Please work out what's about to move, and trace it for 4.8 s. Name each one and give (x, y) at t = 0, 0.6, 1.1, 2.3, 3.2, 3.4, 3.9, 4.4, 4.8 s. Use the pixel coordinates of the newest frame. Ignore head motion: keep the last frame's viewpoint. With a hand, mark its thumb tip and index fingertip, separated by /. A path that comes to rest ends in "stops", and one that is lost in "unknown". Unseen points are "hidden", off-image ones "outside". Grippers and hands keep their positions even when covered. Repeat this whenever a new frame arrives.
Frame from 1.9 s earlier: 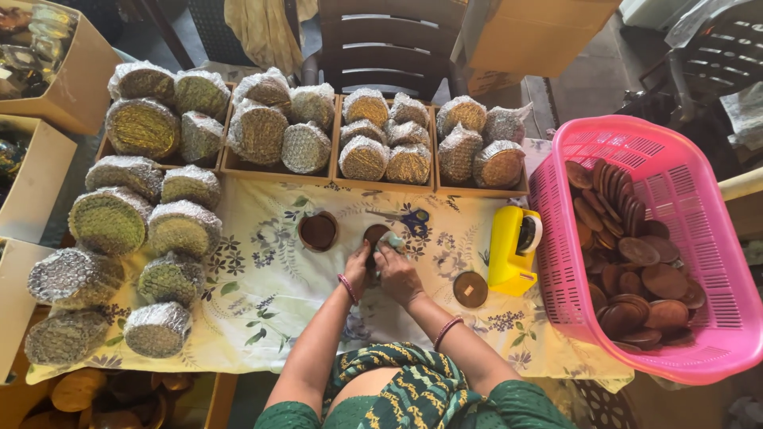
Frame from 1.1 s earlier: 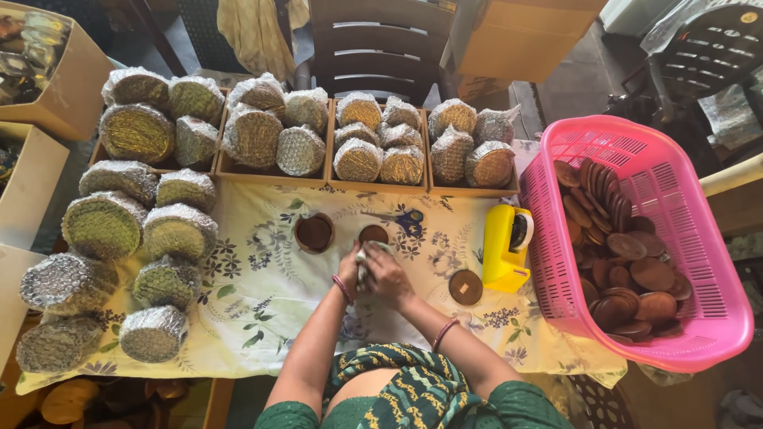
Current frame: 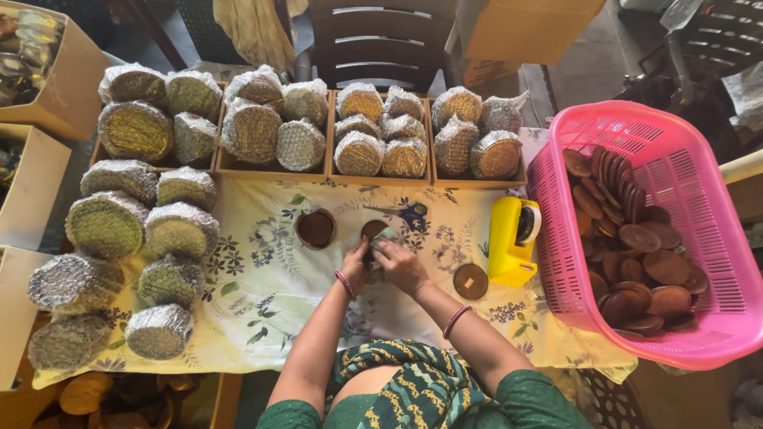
small light green wiping cloth: (386, 241) (386, 234) (393, 233) (386, 244) (388, 255) (387, 238) (388, 240) (404, 218) (382, 233)
left hand: (365, 236)/(376, 238) (361, 234)/(376, 241) (366, 239)/(378, 238) (362, 236)/(376, 237) (362, 236)/(377, 241) (361, 236)/(374, 237) (361, 234)/(377, 239) (371, 220)/(392, 214) (361, 223)/(383, 223)
right hand: (381, 264)/(373, 256) (371, 251)/(376, 232) (394, 260)/(388, 252) (390, 259)/(380, 246) (387, 273)/(380, 266) (378, 261)/(375, 248) (387, 270)/(384, 262) (384, 246)/(385, 221) (382, 265)/(370, 247)

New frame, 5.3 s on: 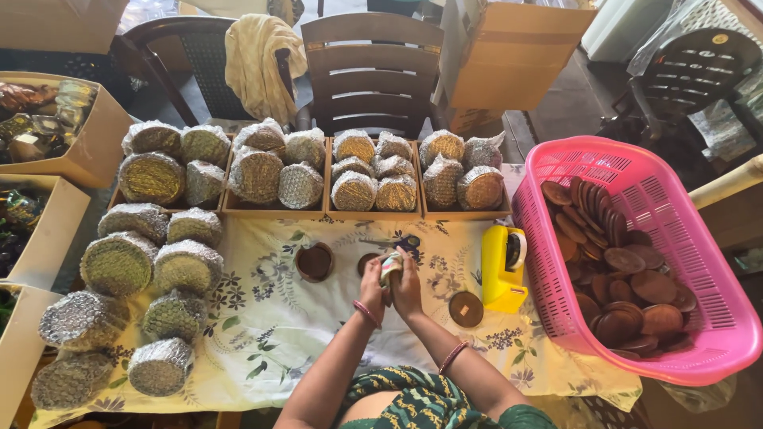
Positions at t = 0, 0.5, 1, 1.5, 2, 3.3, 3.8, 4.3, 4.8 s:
round dark brown wooden coaster: (390, 284) (372, 291) (373, 286) (370, 295) (369, 289) (374, 289) (373, 298) (374, 296) (402, 302)
small light green wiping cloth: (391, 266) (378, 280) (379, 266) (382, 272) (387, 266) (388, 290) (378, 283) (388, 281) (407, 279)
left hand: (377, 260)/(385, 258) (363, 269)/(375, 269) (354, 267)/(380, 269) (350, 271)/(375, 272) (352, 272)/(375, 274) (359, 273)/(380, 275) (362, 275)/(383, 280) (363, 272)/(378, 277) (386, 279)/(406, 281)
right hand: (398, 263)/(401, 248) (396, 295)/(376, 285) (379, 292)/(369, 277) (373, 311)/(377, 273) (373, 303)/(379, 268) (384, 307)/(379, 288) (379, 311)/(367, 292) (389, 309)/(378, 287) (402, 286)/(405, 268)

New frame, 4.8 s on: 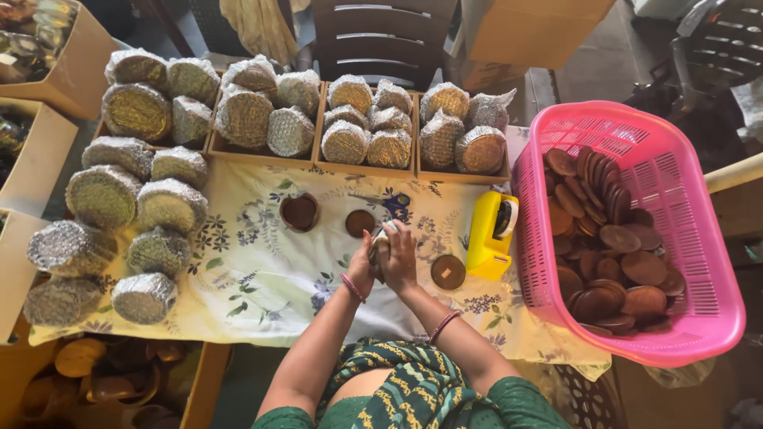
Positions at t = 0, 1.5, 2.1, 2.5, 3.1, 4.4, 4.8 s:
round dark brown wooden coaster: (378, 257) (338, 252) (355, 248) (365, 237) (354, 237) (353, 238) (359, 228)
small light green wiping cloth: (384, 235) (338, 245) (378, 213) (373, 235) (364, 216) (357, 219) (372, 226)
left hand: (365, 233)/(386, 237) (337, 234)/(348, 231) (340, 220)/(368, 218) (365, 233)/(370, 225) (343, 218)/(369, 217) (340, 214)/(373, 215) (345, 218)/(361, 219)
right hand: (379, 241)/(384, 223) (334, 242)/(345, 221) (357, 235)/(362, 214) (371, 223)/(377, 204) (357, 221)/(362, 206) (348, 225)/(357, 208) (360, 225)/(371, 212)

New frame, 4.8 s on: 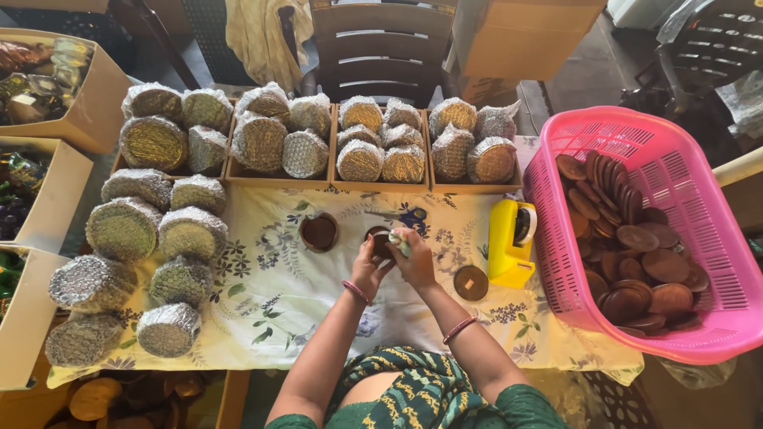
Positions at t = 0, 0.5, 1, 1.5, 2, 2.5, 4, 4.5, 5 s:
round dark brown wooden coaster: (383, 245) (379, 267) (379, 267) (377, 269) (386, 263) (377, 273) stops
small light green wiping cloth: (399, 243) (393, 247) (399, 251) (387, 249) (404, 272) (377, 257) (381, 248) (393, 268) (384, 254)
left hand: (369, 237)/(384, 236) (367, 251)/(379, 253) stops
right hand: (388, 243)/(397, 230) (388, 280)/(382, 255) (389, 269)/(385, 253) (383, 278)/(379, 272) (383, 281)/(383, 278) (387, 280)/(377, 257) (379, 276)/(380, 250) (396, 283)/(392, 281) (392, 276)/(380, 262)

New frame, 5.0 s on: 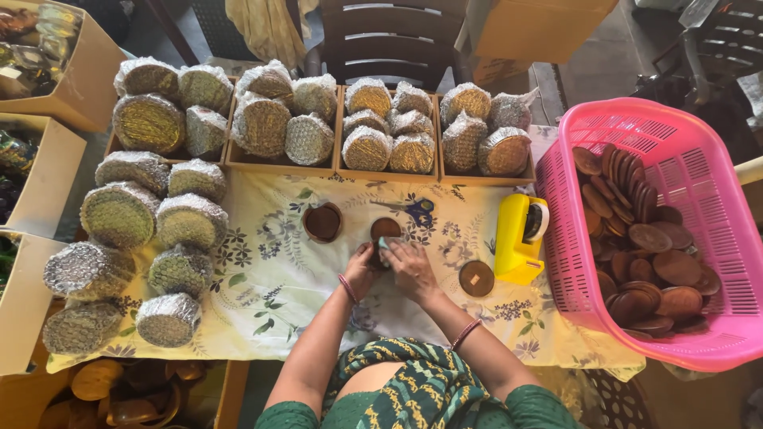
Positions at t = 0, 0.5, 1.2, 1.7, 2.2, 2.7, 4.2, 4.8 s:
round dark brown wooden coaster: (379, 256) (382, 254) (383, 258) (383, 257) (379, 260) (380, 257) (378, 232) (378, 236)
small light green wiping cloth: (385, 244) (376, 272) (406, 251) (395, 257) (386, 245) (404, 249) (394, 219) (393, 224)
left hand: (370, 244)/(379, 242) (368, 244)/(380, 244) (373, 246)/(383, 241) (374, 244)/(384, 240) (369, 242)/(382, 242) (370, 244)/(381, 240) (344, 208)/(387, 200) (348, 210)/(388, 201)
right hand: (393, 267)/(381, 252) (382, 275)/(387, 270) (400, 259)/(398, 258) (397, 265)/(398, 261) (389, 261)/(384, 246) (391, 263)/(391, 260) (375, 272)/(375, 227) (379, 274)/(380, 230)

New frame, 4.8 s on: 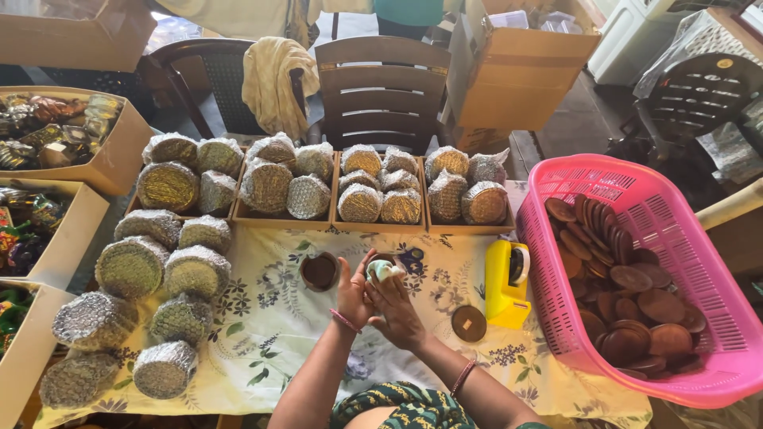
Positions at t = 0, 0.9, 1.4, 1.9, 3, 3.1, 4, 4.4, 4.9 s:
round dark brown wooden coaster: (370, 284) (372, 289) (367, 280) (362, 270) (380, 293) (383, 291) (385, 287) (386, 288) hidden
small light green wiping cloth: (383, 271) (384, 265) (380, 258) (377, 299) (379, 274) (381, 275) (389, 268) (394, 257) (388, 265)
left hand: (340, 259)/(378, 251) (361, 270)/(375, 262) (364, 269)/(389, 265) (346, 262)/(368, 258) (368, 271)/(393, 266) (370, 272)/(397, 269) (376, 275)/(396, 271) (372, 274)/(398, 269) (378, 277)/(396, 269)
right hand: (370, 319)/(370, 278) (383, 289)/(380, 274) (367, 307)/(369, 273) (387, 303)/(376, 291) (375, 278)/(375, 259) (379, 274)/(382, 263) (387, 262)/(388, 252) (392, 262)/(390, 249) (383, 279)/(380, 262)

